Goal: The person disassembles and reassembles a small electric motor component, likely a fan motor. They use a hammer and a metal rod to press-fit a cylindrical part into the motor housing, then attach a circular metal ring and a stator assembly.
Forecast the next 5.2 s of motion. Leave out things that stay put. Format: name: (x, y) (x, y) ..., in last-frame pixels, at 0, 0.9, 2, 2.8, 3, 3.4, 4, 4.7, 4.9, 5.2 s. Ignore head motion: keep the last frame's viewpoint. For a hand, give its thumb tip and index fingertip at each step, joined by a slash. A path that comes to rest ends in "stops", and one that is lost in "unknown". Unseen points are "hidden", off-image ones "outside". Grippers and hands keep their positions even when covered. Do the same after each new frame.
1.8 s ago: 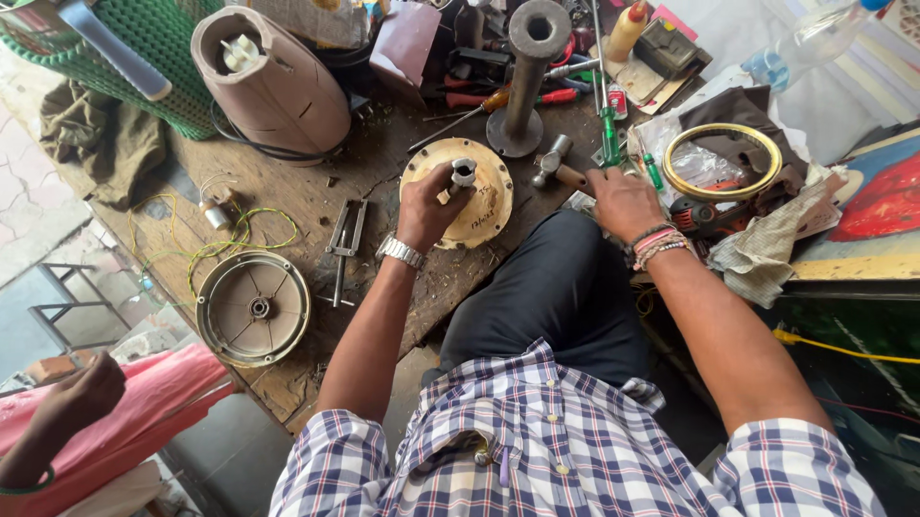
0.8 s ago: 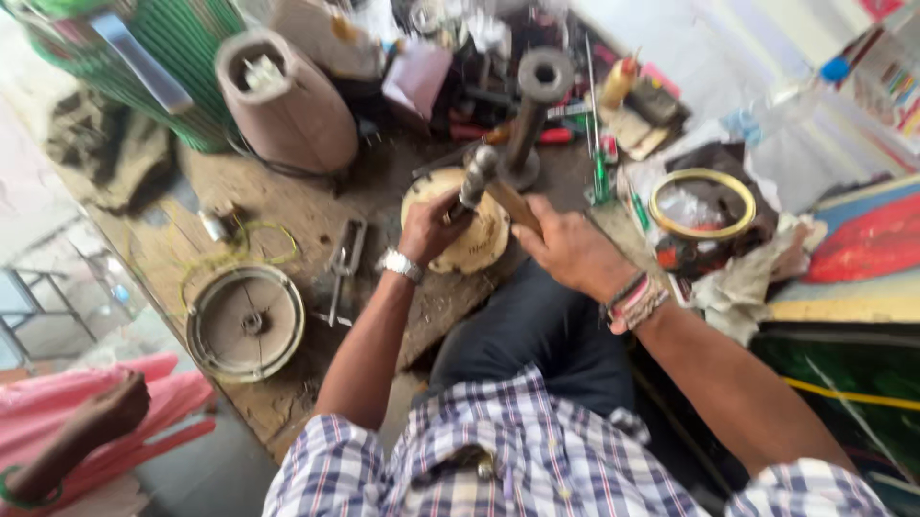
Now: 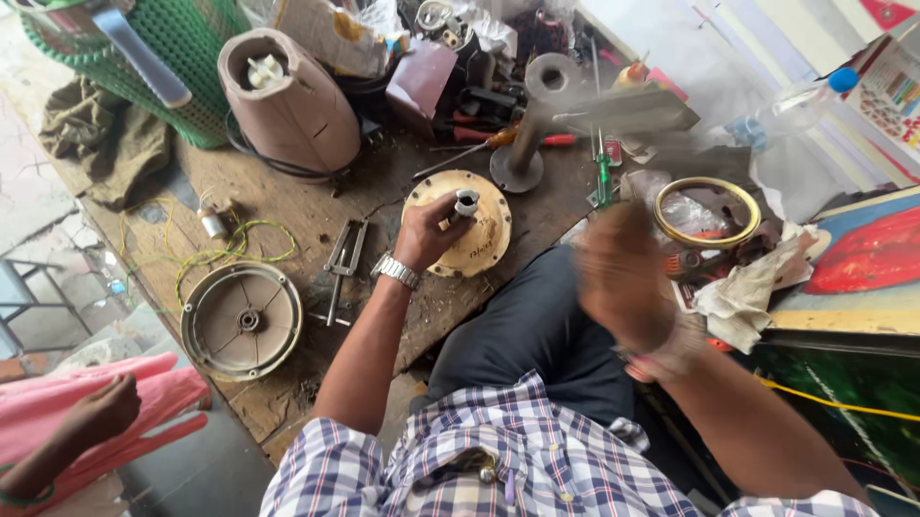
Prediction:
ball-peen hammer with wooden handle: (611, 158) (585, 223) (585, 210) stops
short steel tube: (464, 205) (407, 207) hidden hidden hidden hidden hidden (430, 312) stops
motor housing with copper-wound stator: (459, 224) (459, 224) (458, 225) (483, 242) (482, 240) (474, 241) (473, 238) (476, 246) stops
gold metal ring: (707, 213) (707, 213) (707, 213) (707, 213) (707, 213) (717, 200) (677, 182) (494, 241) (490, 246) (482, 252)
left hand: (470, 222)/(467, 195) (413, 228)/(405, 214) (433, 193)/(466, 211) (456, 208)/(495, 222) (453, 210)/(484, 222) (443, 212)/(487, 217) (445, 215)/(494, 219) (453, 229)/(496, 229) stops
right hand: (576, 234)/(587, 200) (591, 250)/(591, 222) (517, 279)/(549, 214) (511, 251)/(515, 280) (561, 254)/(573, 269) (678, 239)/(696, 235) (693, 244)/(689, 226) (525, 293)/(508, 275) (505, 311)/(502, 289) (496, 328)/(517, 273)

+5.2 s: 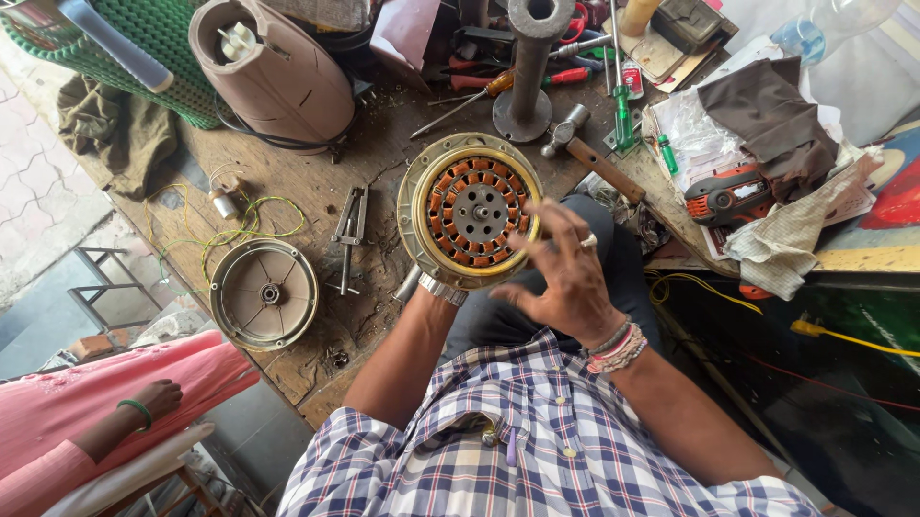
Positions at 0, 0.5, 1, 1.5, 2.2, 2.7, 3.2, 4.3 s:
motor housing with copper-wound stator: (470, 211) (486, 219) (495, 219) (477, 213) (460, 194) (468, 205) (483, 227) (478, 222)
gold metal ring: (477, 211) (504, 219) (513, 218) (490, 217) (461, 195) (471, 205) (489, 232) (485, 227)
left hand: (450, 192)/(497, 183) (469, 189)/(507, 181) (470, 190)/(506, 181) (473, 203)/(497, 176) (450, 174)/(521, 168) (446, 184)/(503, 168) (470, 210)/(497, 184) (476, 200)/(500, 190)
right hand: (495, 291)/(512, 233) (474, 293)/(511, 158) (479, 280)/(526, 154) (489, 271)/(531, 158) (506, 245)/(526, 209) (501, 275)/(552, 155) (480, 296)/(488, 178) (484, 243)/(534, 213)

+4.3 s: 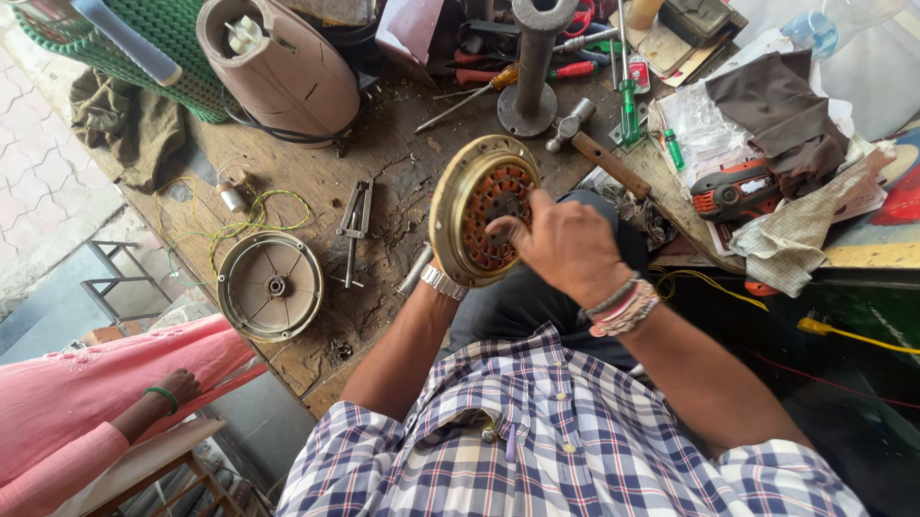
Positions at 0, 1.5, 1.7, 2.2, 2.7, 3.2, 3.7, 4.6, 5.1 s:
motor housing with copper-wound stator: (484, 211) (492, 210) (490, 188) stops
gold metal ring: (493, 215) (495, 212) (492, 191) stops
left hand: (483, 190)/(507, 179) (440, 194)/(485, 197) (442, 201)/(448, 190) (447, 197)/(452, 175) (471, 213)/(454, 174) (457, 181)/(455, 173) (468, 212)/(452, 173) (453, 190)/(452, 172) (457, 197)/(449, 172)
right hand: (491, 232)/(542, 203) (555, 170)/(541, 173) (557, 173)/(544, 172) (546, 176)/(537, 169) (544, 172)/(539, 165) (540, 185)/(536, 169) stops

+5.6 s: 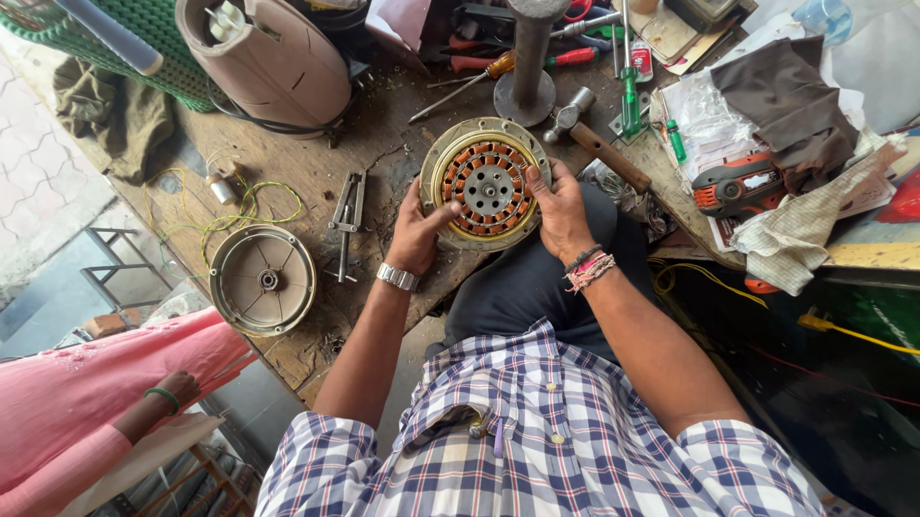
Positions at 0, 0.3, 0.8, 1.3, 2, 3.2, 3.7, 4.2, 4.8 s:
motor housing with copper-wound stator: (486, 184) (485, 184) (486, 184) (490, 182) (485, 191) (482, 183) (504, 180) (477, 165) (496, 156)
gold metal ring: (487, 187) (486, 188) (488, 190) (491, 186) (486, 194) (485, 186) (508, 183) (483, 163) (504, 154)
left hand: (455, 206)/(441, 170) (431, 173)/(443, 165) (433, 178)/(442, 168) (461, 197)/(446, 160) (451, 186)/(440, 159) (410, 172)/(432, 157) (465, 143)/(469, 129) (461, 134)/(455, 114) (495, 130)/(490, 121)
right hand: (535, 170)/(529, 157) (542, 169)/(533, 162) (543, 173)/(535, 163) (542, 167)/(535, 163) (522, 192)/(525, 163) (539, 175)/(526, 150) (534, 169)/(537, 133) (488, 205)/(527, 124) (476, 191)/(525, 102)

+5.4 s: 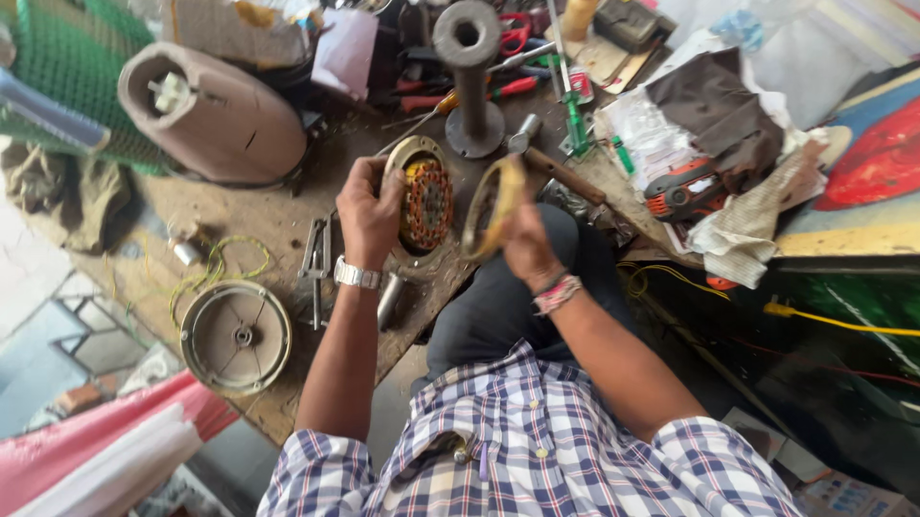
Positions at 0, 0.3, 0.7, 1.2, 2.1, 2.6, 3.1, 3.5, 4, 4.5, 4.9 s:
motor housing with copper-wound stator: (418, 201) (360, 202) (326, 204) stops
gold metal ring: (492, 210) (515, 204) (500, 201) (460, 185) (457, 179) (468, 166) (461, 167) (449, 202) (449, 222) stops
small dark piece of sandpaper: hidden hidden hidden hidden hidden outside (622, 17) (521, 213) (474, 215) (462, 242) (463, 240)
left hand: (395, 171)/(391, 166) (316, 175)/(316, 173) (299, 170)/(276, 154) (469, 171)/(453, 159) (457, 151)/(445, 152) (470, 161)/(458, 162) (471, 146)/(454, 146) (472, 173)/(459, 169) (470, 170)/(460, 168) (472, 173)/(463, 168) (465, 169)/(462, 166)
right hand: (507, 224)/(510, 158) (576, 190)/(518, 163) (544, 188)/(514, 169) (612, 52)/(618, 45) outside outside (619, 11)/outside (510, 212)/(511, 200) (465, 224)/(456, 218) (461, 251)/(456, 249) (463, 237)/(463, 236)

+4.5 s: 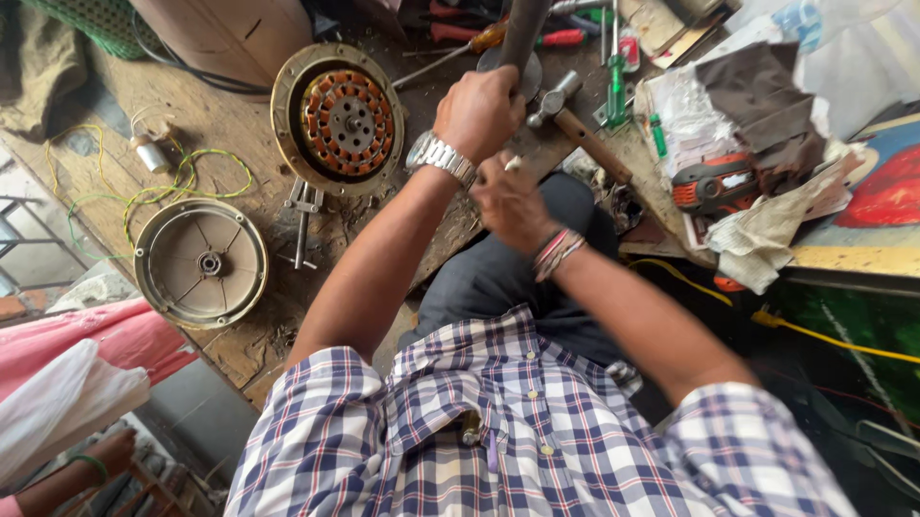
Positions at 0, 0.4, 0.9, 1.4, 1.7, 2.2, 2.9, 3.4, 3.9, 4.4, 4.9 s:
gold metal ring: (482, 150) (483, 148) hidden hidden hidden (492, 115) (494, 129) (484, 133) (488, 122) stops
small dark piece of sandpaper: (484, 180) (487, 178) (490, 176) (493, 174) (515, 141) (470, 186) (467, 205) (520, 144) (495, 157) (460, 203) (509, 149)
left hand: (519, 99)/(508, 91) (510, 93)/(507, 90) (522, 90)/(521, 92) (518, 84)/(520, 83) (520, 83)/(522, 78) (520, 83)/(512, 68) (493, 105)/(487, 94) (515, 107)/(506, 90) (519, 89)/(505, 81) (507, 99)/(498, 89) (514, 97)/(505, 85)
right hand: (482, 190)/(477, 186) (487, 174)/(487, 173) (499, 177)/(499, 173) (477, 193)/(499, 173) (486, 186)/(489, 156) (472, 201)/(471, 154) (457, 222)/(459, 167) (493, 183)/(496, 126) (478, 187)/(485, 156) (451, 220)/(459, 168) (476, 202)/(488, 142)

